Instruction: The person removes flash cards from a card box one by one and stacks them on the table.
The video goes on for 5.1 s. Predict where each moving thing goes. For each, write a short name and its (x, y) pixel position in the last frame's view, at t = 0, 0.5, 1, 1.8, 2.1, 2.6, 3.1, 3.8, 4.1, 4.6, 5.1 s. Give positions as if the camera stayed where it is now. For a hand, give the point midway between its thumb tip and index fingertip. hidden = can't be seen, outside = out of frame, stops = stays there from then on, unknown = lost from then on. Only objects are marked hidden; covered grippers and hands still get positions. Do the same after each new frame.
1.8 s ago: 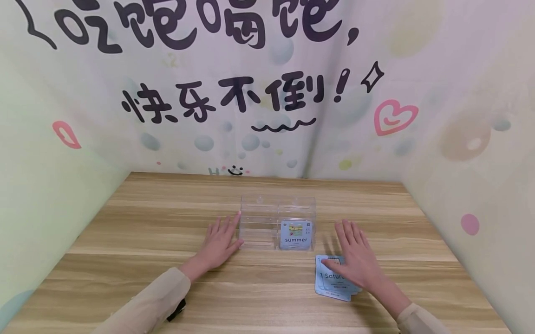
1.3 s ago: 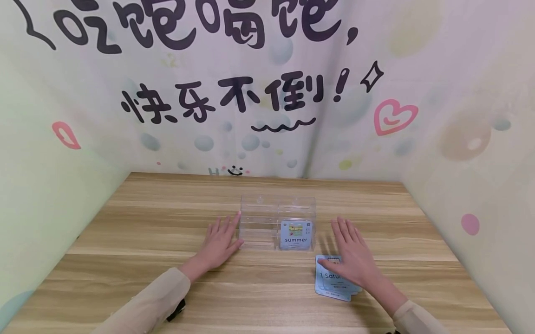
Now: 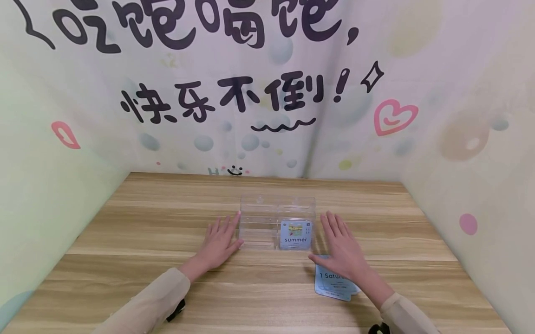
right hand: (315, 235) (313, 233) (309, 230) (310, 228) (310, 228) (308, 228) (308, 227) (309, 227) (311, 227) stops

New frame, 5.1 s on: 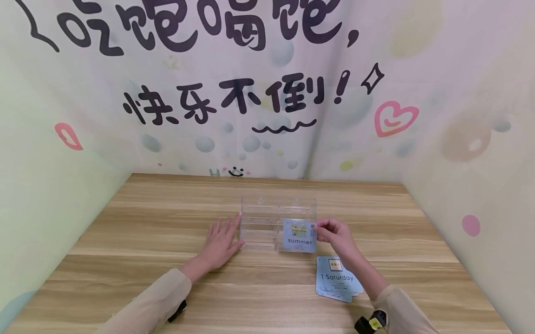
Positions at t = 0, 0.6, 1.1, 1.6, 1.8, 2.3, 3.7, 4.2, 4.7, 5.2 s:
light blue "summer" flash card: (299, 236) (302, 242) (306, 246) (312, 250) (313, 252) (322, 256) (336, 268) (338, 271) stops
right hand: (314, 227) (316, 232) (320, 234) (325, 237) (326, 238) (334, 243) (346, 253) (348, 257) stops

